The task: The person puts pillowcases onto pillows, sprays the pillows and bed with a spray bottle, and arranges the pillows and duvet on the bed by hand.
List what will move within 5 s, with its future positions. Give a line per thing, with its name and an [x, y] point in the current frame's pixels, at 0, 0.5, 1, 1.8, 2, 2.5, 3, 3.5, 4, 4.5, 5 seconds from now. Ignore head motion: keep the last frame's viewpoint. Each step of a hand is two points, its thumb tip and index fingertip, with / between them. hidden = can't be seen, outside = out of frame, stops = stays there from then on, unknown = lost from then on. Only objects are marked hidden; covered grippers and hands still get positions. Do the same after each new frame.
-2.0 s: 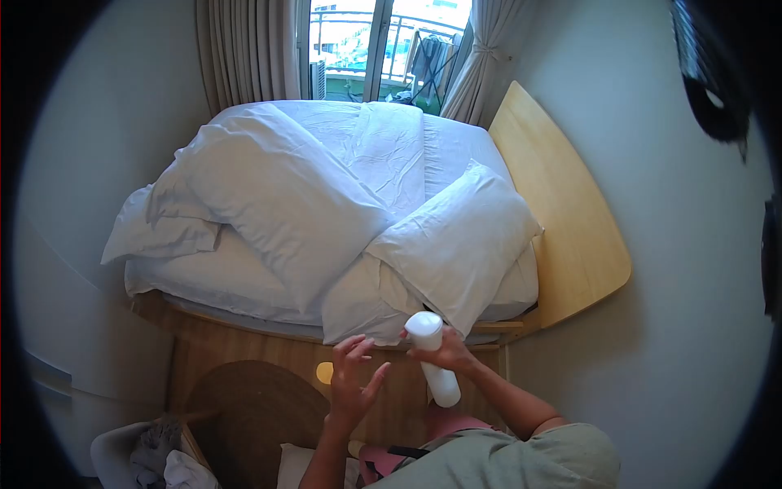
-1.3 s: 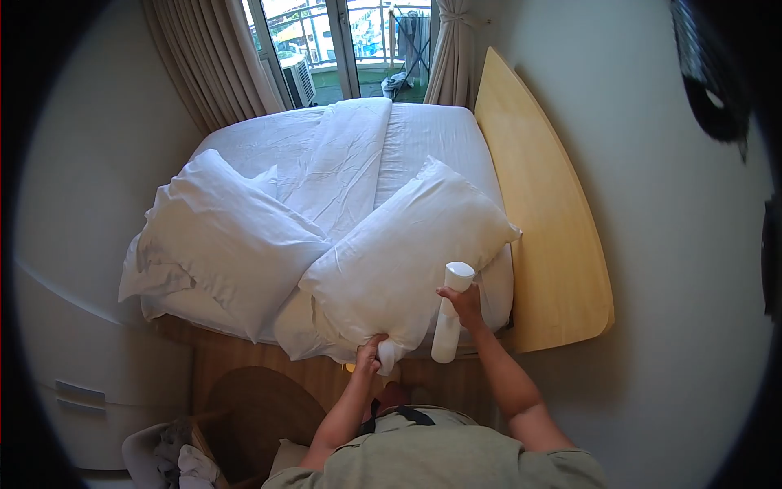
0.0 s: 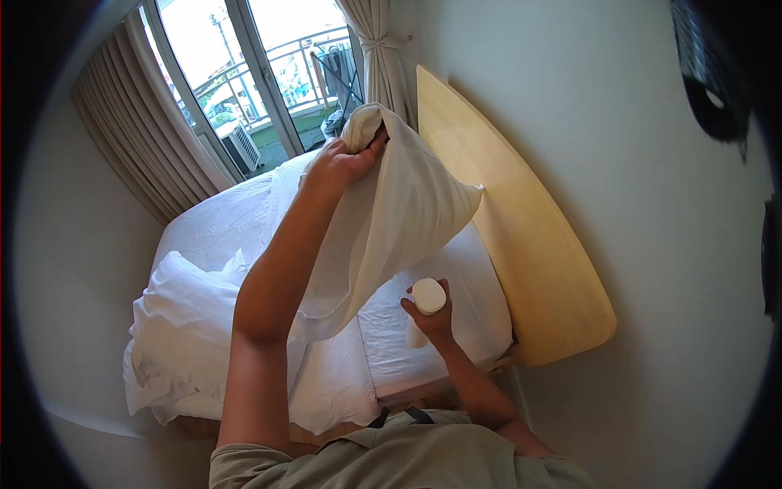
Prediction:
white spray bottle: [423, 311] [464, 292] [492, 278] [510, 305] [524, 290] [692, 266] [667, 272] [663, 278] [702, 280] stops
white pillow: [385, 218] [381, 205] [400, 201] [403, 285] [403, 261] [444, 201] [479, 215] [485, 227] [503, 283] [471, 311] [522, 340]
left hand: [354, 126]/[367, 115] [340, 121]/[352, 110] [335, 166]/[336, 156] [325, 340]/[320, 339] [306, 269]/[299, 266] [419, 120]/[402, 121] [436, 173]/[424, 153] [441, 204]/[437, 182] [439, 373]/[456, 321] [302, 337]/[308, 325] [406, 350]/[436, 346]
right hand: [405, 300]/[418, 284] [454, 272]/[460, 269] [443, 291]/[450, 279] [498, 294]/[506, 294] [512, 284]/[523, 282] [689, 249]/[698, 241] [649, 263]/[673, 262] [634, 288]/[665, 293] [581, 295]/[580, 243] [626, 217]/[607, 199] [621, 234]/[630, 182]

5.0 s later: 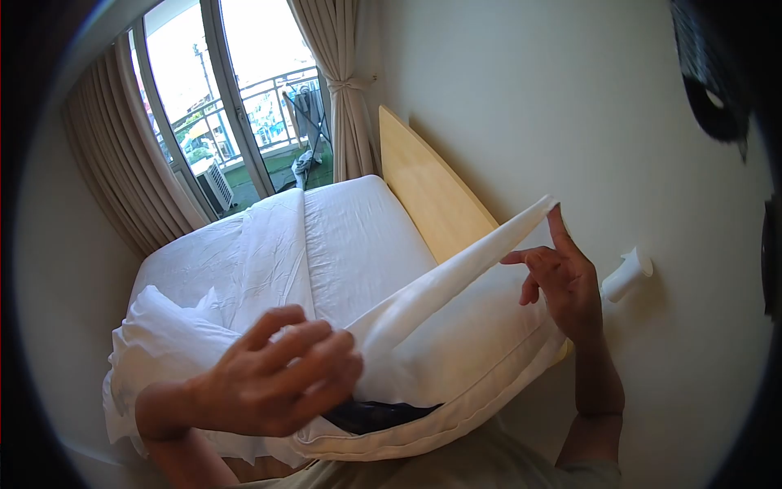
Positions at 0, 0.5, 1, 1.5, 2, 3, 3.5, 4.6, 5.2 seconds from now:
white pillow: [440, 355] [423, 326] [378, 301] [415, 283] [335, 376] [363, 356] [408, 391] [373, 386] [400, 365]
left hand: [329, 359]/[348, 354] [382, 278]/[391, 275] [372, 246]/[366, 202] [352, 239]/[347, 227] [345, 441]/[351, 433] [262, 318]/[274, 307] [379, 392]/[419, 349] [256, 359]/[233, 345] [271, 388]/[278, 369]
right hand: [536, 252]/[549, 203] [452, 350]/[426, 332] [403, 299]/[393, 244] [443, 202]/[440, 203] [381, 387]/[355, 377] [515, 320]/[529, 311] [529, 330]/[533, 318] [509, 316]/[525, 310] [534, 353]/[529, 332]

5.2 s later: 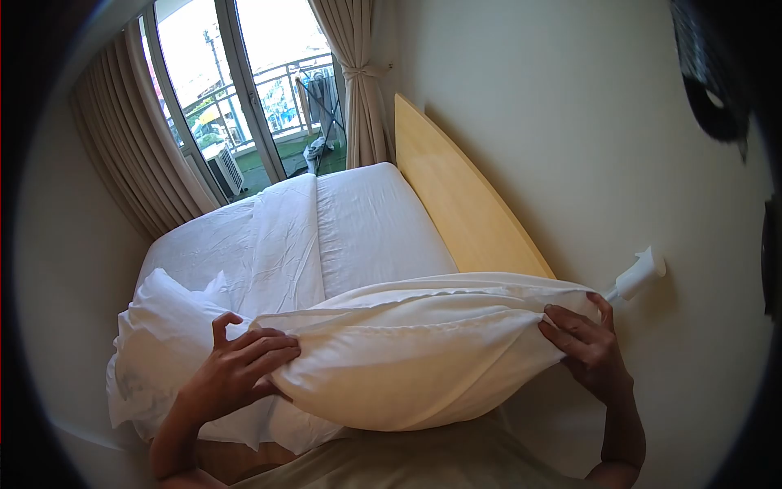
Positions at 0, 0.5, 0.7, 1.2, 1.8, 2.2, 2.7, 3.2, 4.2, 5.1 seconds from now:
white pillow: [422, 352] [382, 247] [352, 247] [360, 346] [373, 342] [373, 306] [370, 311] [382, 307] [377, 345] [392, 343]
left hand: [286, 374]/[294, 355] [238, 215]/[235, 214] [220, 276]/[226, 284] [271, 382]/[282, 387] [271, 373]/[279, 374] [276, 325]/[274, 319] [220, 259]/[225, 263] [221, 258]/[230, 262] [286, 285]/[285, 294] [316, 277]/[310, 280]
right hand: [552, 345]/[548, 324] [549, 136]/[538, 133] [513, 85]/[503, 82] [288, 267]/[282, 253] [483, 389]/[479, 388] [494, 311]/[494, 315] [557, 251]/[553, 265] [562, 316]/[557, 330] [496, 336]/[491, 342] [467, 390]/[462, 392]

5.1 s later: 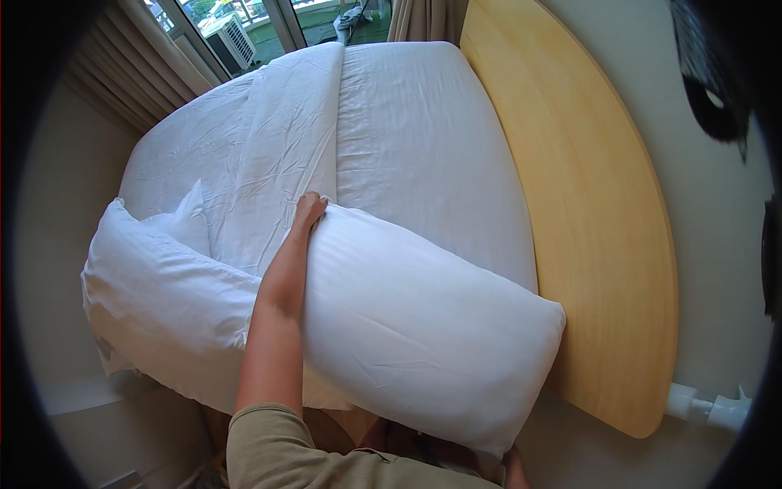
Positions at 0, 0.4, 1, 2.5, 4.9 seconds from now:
white pillow: [428, 328] [428, 329] [480, 286] [539, 232] [548, 234]
left hand: [327, 197]/[317, 198] [323, 199]/[311, 203] [401, 73]/[393, 86] [547, 60]/[540, 61] [542, 52]/[551, 48]
right hand: [506, 411]/[496, 402] [533, 427]/[513, 409] [581, 415]/[583, 407] [587, 391]/[603, 373] [620, 385]/[610, 375]

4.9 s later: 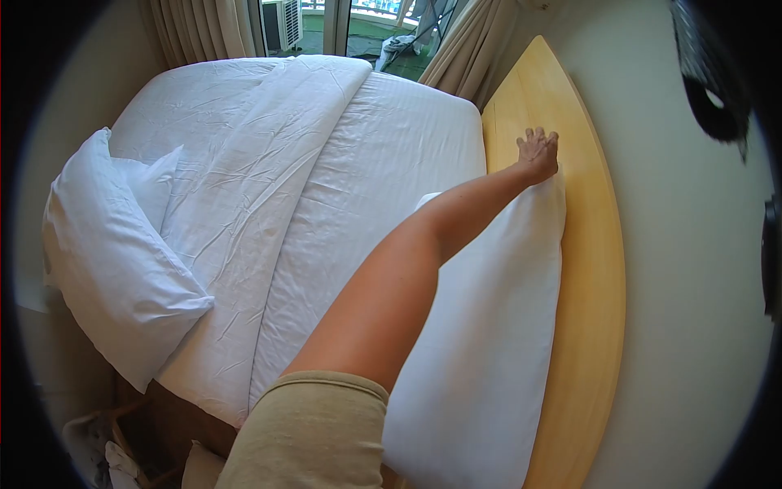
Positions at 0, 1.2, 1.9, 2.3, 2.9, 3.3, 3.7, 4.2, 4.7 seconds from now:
white spray bottle: outside outside outside hidden [243, 429] [245, 477] [169, 483] [226, 465] [142, 444]
white pillow: [483, 342] [469, 354] stops
white pillow: [116, 263] [116, 263] [106, 264] [98, 271] [252, 339] [237, 338] [103, 255] [215, 356] [202, 360]
left hand: [555, 147]/[567, 146] [116, 317]/[95, 308] [48, 282]/[52, 258] unknown
right hand: outside [404, 463]/[401, 464] unknown

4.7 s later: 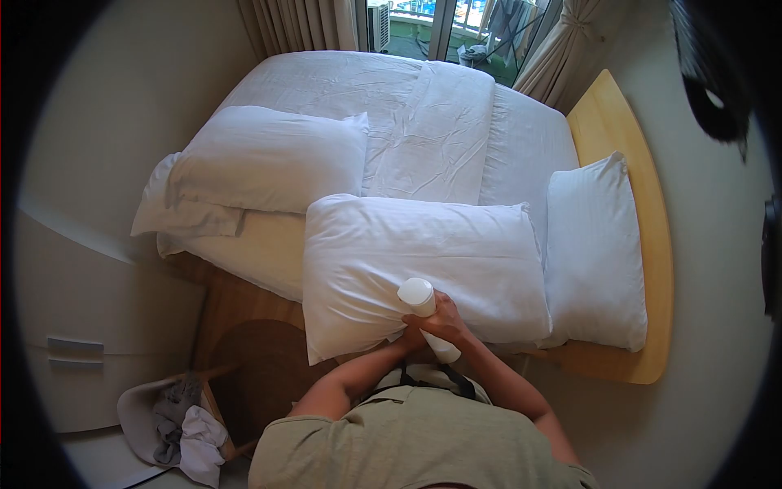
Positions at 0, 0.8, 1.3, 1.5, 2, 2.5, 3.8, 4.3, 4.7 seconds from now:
white spray bottle: [428, 318] [522, 338] [540, 323] [574, 339] [718, 400] [699, 372] [696, 361] stops
white pillow: [422, 271] [446, 263] [555, 223] [589, 221] [581, 173] [550, 194] [594, 217] [613, 129] [496, 228]
left hand: [442, 318]/[444, 306] [451, 304]/[470, 287] [502, 159]/[494, 156] [515, 165]/[517, 163] [467, 198]/[475, 188] [446, 214]/[454, 206] [465, 163]/[442, 94] [466, 87]/[447, 43] [407, 295]/[410, 289]
right hand: [408, 310]/[413, 294] [521, 312]/[525, 313] [534, 314]/[544, 304] [572, 329]/[579, 321] [732, 384]/[735, 385] [717, 355]/[718, 358] [668, 218]/[664, 205] [689, 183]/[687, 164] [539, 321]/[530, 311]

